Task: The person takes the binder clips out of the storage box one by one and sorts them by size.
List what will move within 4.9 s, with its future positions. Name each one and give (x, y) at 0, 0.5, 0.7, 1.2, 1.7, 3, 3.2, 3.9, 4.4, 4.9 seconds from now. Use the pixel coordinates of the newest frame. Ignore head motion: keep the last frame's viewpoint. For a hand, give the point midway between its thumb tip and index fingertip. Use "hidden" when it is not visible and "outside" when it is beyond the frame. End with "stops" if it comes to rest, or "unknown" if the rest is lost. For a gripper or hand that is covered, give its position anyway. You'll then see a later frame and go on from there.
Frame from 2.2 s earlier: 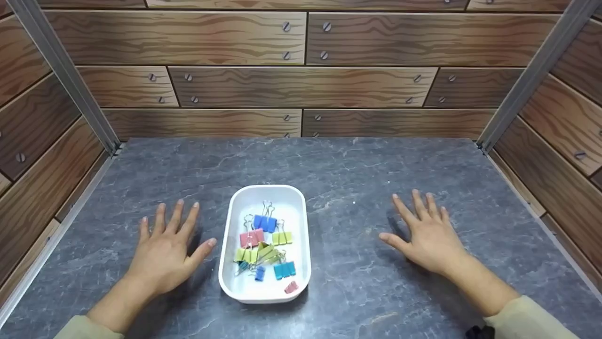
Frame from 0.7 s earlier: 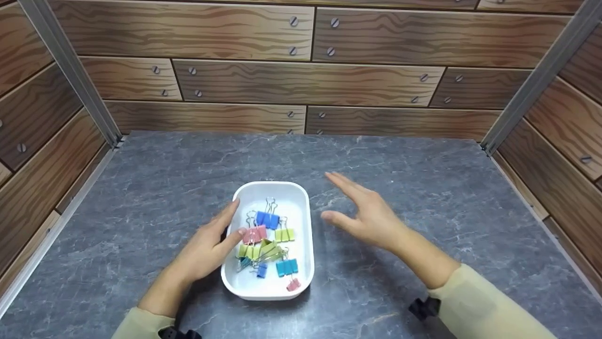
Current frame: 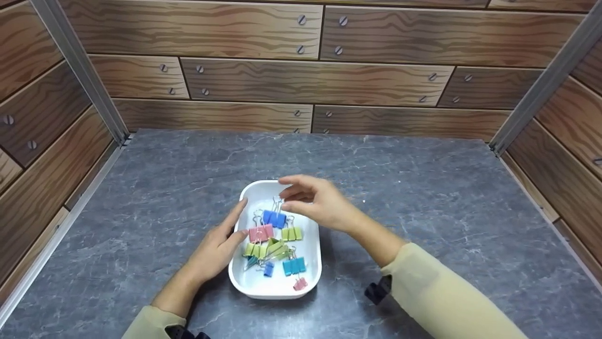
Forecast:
large pink binder clip: (261, 233) (261, 233) (261, 233) (261, 233) (260, 234) (321, 188) (334, 191) (344, 204) stops
right hand: (290, 198) (271, 205) (268, 207) (268, 215) (265, 219) (330, 174) (342, 177) (351, 191) stops

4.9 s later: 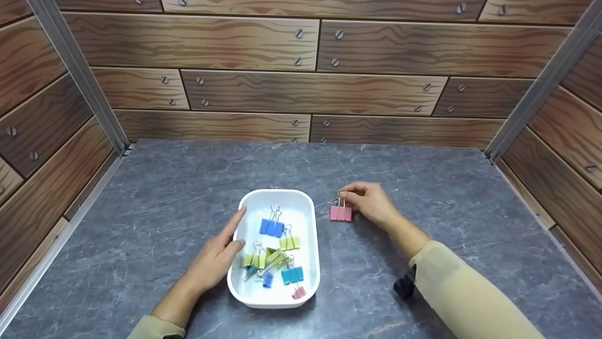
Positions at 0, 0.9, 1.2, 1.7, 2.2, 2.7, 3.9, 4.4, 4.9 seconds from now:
large blue binder clip: (272, 227) (272, 227) (272, 227) (272, 227) (272, 227) (272, 227) (272, 226) (276, 220) (286, 202)
right hand: (348, 198) (351, 180) (329, 179) (297, 190) (287, 198) (284, 204) (281, 212) (282, 205) (295, 187)

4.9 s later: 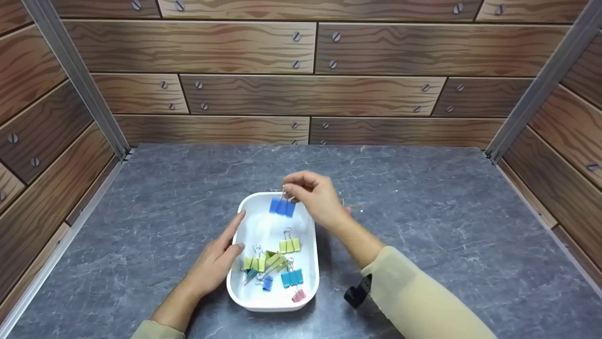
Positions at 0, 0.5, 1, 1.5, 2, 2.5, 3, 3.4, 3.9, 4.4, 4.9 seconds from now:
large blue binder clip: (282, 206) (317, 198) (352, 200) (367, 206) (370, 212) stops
right hand: (294, 190) (327, 178) (362, 181) (375, 187) (377, 194) (378, 196) (377, 197) (378, 198) (379, 197) (386, 189) (370, 178)

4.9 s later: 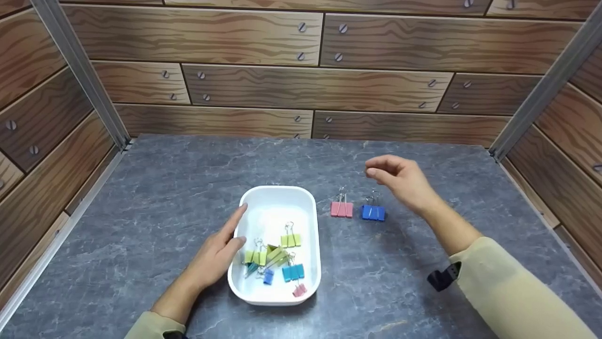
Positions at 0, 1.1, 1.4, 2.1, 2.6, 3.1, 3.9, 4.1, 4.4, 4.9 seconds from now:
right hand: (373, 174) (283, 236) (279, 242) (277, 252) (277, 258) (277, 259) (281, 257) (281, 255) (281, 254) (281, 244)

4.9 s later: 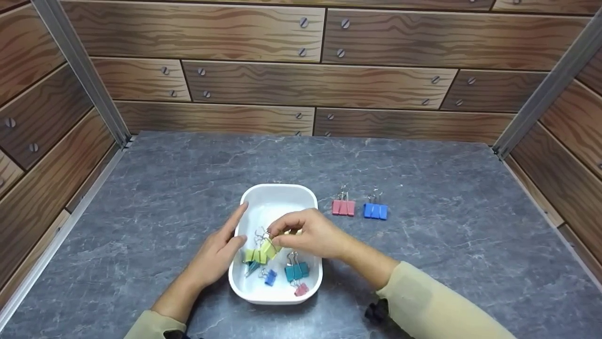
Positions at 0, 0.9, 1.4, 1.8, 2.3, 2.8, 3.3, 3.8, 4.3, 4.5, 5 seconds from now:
large yellow binder clip: (269, 250) (310, 210) (369, 195) (396, 200) (405, 205) (407, 211) stops
right hand: (282, 243) (321, 207) (376, 190) (404, 193) (412, 199) (414, 204) (416, 206) (417, 207) (417, 205) (418, 204) (427, 194)

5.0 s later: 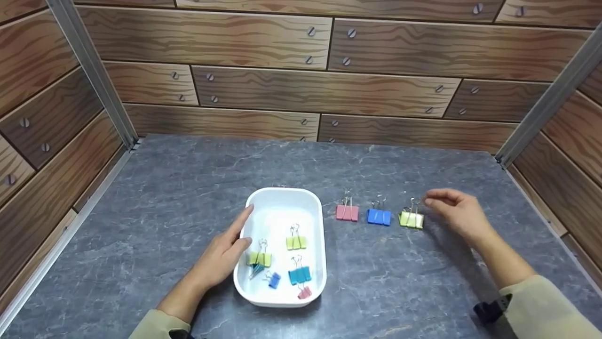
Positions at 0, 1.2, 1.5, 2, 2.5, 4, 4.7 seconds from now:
medium yellow binder clip: (261, 258) (261, 258) (261, 258) (261, 258) (261, 258) (261, 252) (273, 226)
right hand: (430, 201) (289, 217) (273, 228) (273, 232) (270, 243) (272, 240) (286, 215)

